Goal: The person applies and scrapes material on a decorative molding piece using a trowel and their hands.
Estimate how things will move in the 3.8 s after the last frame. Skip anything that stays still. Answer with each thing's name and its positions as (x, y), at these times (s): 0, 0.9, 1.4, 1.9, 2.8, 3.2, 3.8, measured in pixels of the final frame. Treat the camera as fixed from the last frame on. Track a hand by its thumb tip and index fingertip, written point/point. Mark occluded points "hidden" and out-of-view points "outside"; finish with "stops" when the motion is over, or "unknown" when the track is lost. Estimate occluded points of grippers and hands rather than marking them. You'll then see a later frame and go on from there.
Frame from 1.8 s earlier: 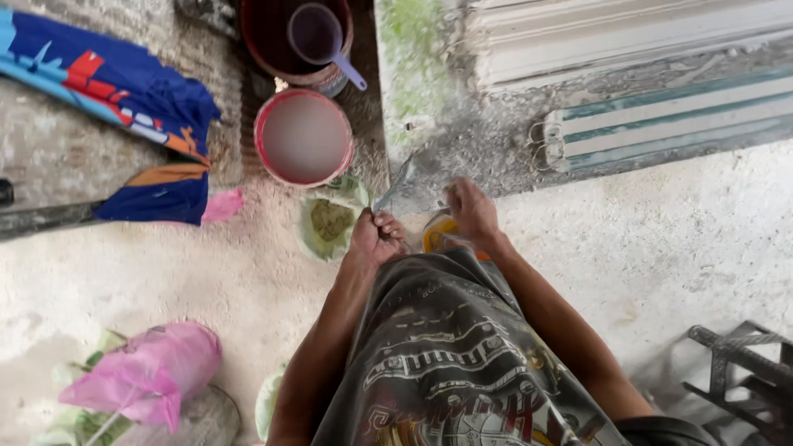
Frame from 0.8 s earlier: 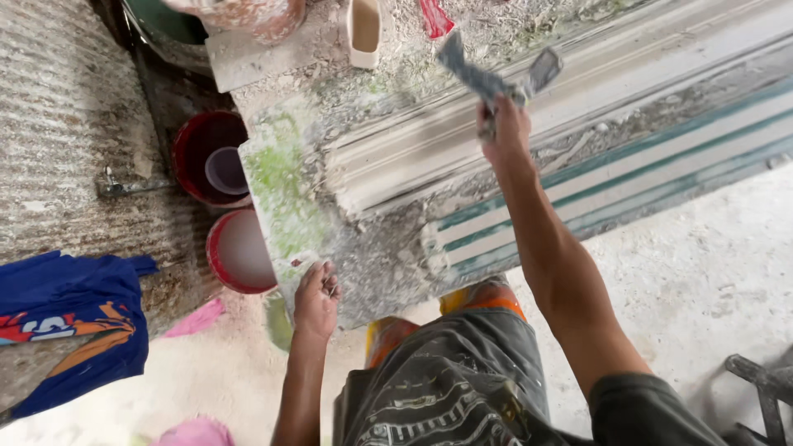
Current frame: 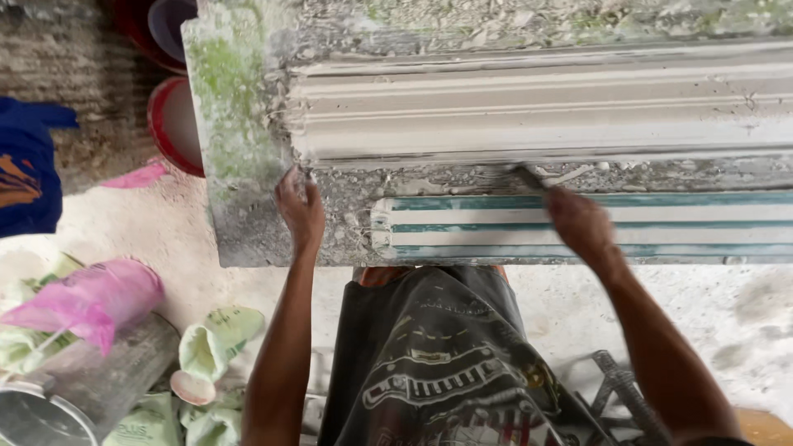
small metal putty knife: (530, 180) (337, 174) (377, 167) (476, 220) (638, 175) (633, 173) (725, 164)
left hand: (308, 187)/(294, 174) (297, 186)/(289, 164) (278, 186)/(285, 202) (356, 120)/(337, 79) (394, 127)/(397, 86) (406, 125)/(401, 77) (697, 127)/(693, 84)
right hand: (552, 208)/(548, 202) (361, 205)/(378, 208) (393, 188)/(409, 197) (473, 228)/(479, 212) (630, 177)/(649, 175) (609, 184)/(616, 184) (695, 183)/(696, 174)

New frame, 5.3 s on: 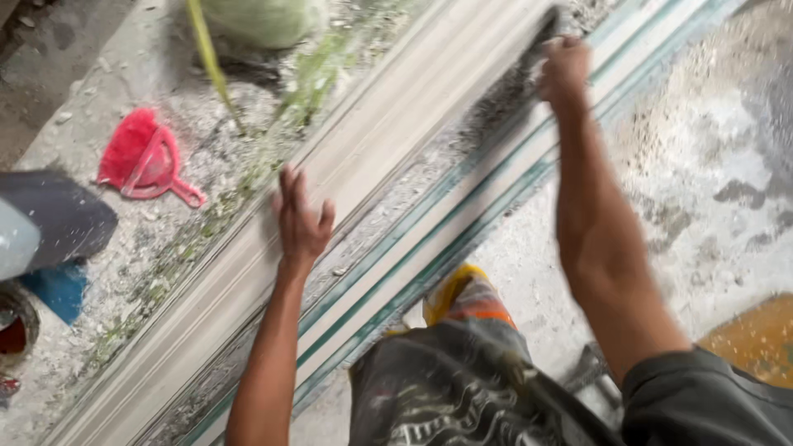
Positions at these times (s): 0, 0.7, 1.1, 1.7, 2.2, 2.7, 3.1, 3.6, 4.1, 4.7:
small metal putty knife: (551, 32) (567, 14) outside outside outside outside outside outside outside outside
left hand: (332, 208)/(303, 180) (404, 130)/(376, 97) (407, 131)/(370, 106) (412, 123)/(373, 102) (415, 121)/(373, 92) (412, 86)/(372, 96) (416, 59)/(383, 77) (411, 66)/(391, 70) (416, 56)/(386, 77) (419, 58)/(388, 77)
right hand: (547, 31)/(556, 30) (578, 27)/(574, 32) outside outside outside outside outside outside outside outside

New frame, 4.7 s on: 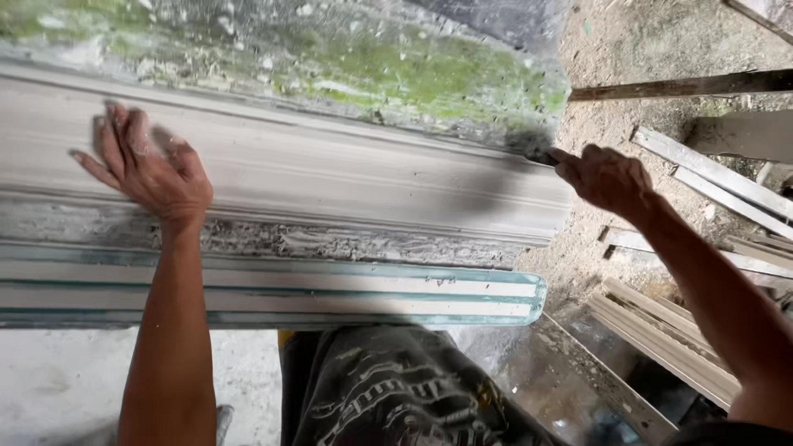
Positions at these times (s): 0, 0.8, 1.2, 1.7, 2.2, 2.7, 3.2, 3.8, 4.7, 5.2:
small metal putty knife: (543, 156) (311, 116) (197, 96) (128, 85) outside outside outside outside outside outside
left hand: (172, 148)/(144, 118) (178, 143)/(118, 118) (197, 139)/(124, 115) outside outside outside outside outside outside outside
right hand: (561, 176)/(552, 151) (329, 130)/(314, 109) (205, 101)/(190, 89) (126, 89)/(132, 76) outside outside outside outside unknown

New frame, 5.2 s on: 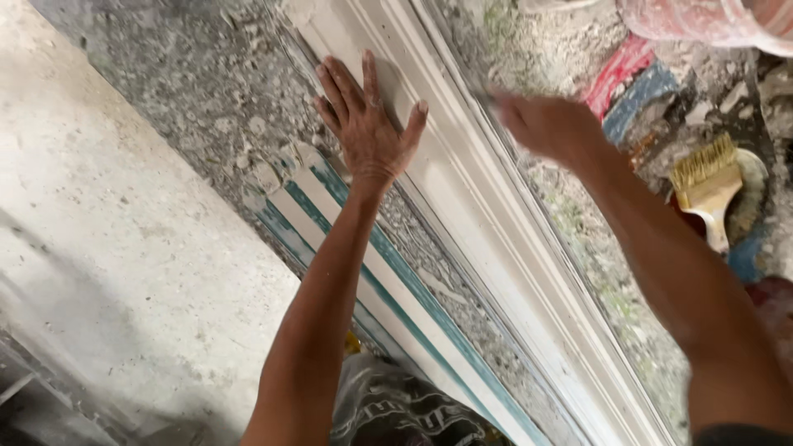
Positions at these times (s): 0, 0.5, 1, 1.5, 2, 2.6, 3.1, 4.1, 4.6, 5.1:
small metal putty knife: (491, 99) (522, 171) (537, 169) (550, 167) (535, 170) outside (337, 106) (301, 39) (329, 74) (337, 48)
left hand: (426, 115)/(364, 65) (424, 117)/(361, 68) (425, 122)/(363, 70) (429, 121)/(367, 69) (429, 127)/(377, 77) (363, 119)/(356, 89) (219, 5)/outside outside (230, 3)/outside (234, 14)/outside
right hand: (501, 105)/(513, 132) (532, 183)/(527, 162) (467, 72)/(477, 55) (553, 203)/(557, 173) (528, 186)/(542, 162) (373, 25)/outside (327, 110)/(349, 107) (306, 63)/(324, 75) (339, 98)/(348, 100) (346, 77)/(348, 111)

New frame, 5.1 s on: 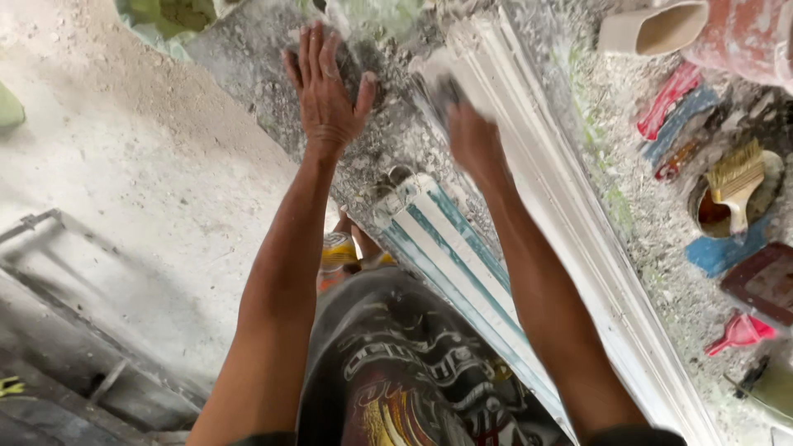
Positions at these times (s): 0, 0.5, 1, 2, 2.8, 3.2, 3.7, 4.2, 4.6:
small metal putty knife: (449, 95) (441, 107) (397, 86) (217, 43) outside (310, 129) (472, 161) (517, 214) (511, 200)
left hand: (373, 78)/(339, 37) (381, 91)/(344, 42) (341, 72)/(321, 25) outside/(231, 31) (172, 14)/(214, 43) (150, 25)/(117, 17) (456, 24)/outside (510, 97)/(536, 63) (505, 102)/(531, 67)
right hand: (459, 121)/(453, 145) (451, 140)/(446, 145) (384, 110)/(387, 123) (223, 81)/(239, 87) (229, 44)/(238, 48) (284, 164)/(308, 148) (461, 165)/(452, 166) (503, 211)/(506, 221) (516, 204)/(494, 194)

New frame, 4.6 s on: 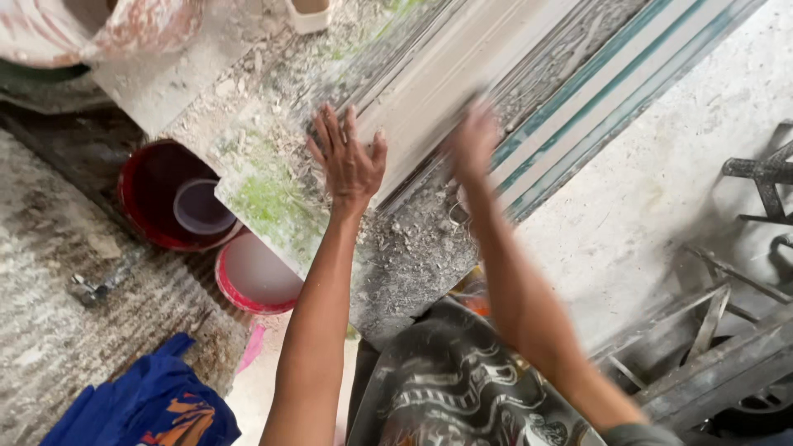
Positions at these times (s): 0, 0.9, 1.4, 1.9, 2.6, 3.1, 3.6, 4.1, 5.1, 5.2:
small metal putty knife: (478, 99) (475, 91) (498, 71) outside outside outside outside outside outside outside
left hand: (382, 132)/(346, 102) (372, 137)/(340, 109) (372, 138)/(338, 110) (370, 145)/(339, 125) outside outside outside outside outside outside
right hand: (483, 98)/(471, 114) (478, 103)/(461, 116) (495, 79)/(486, 89) outside outside outside outside outside outside outside

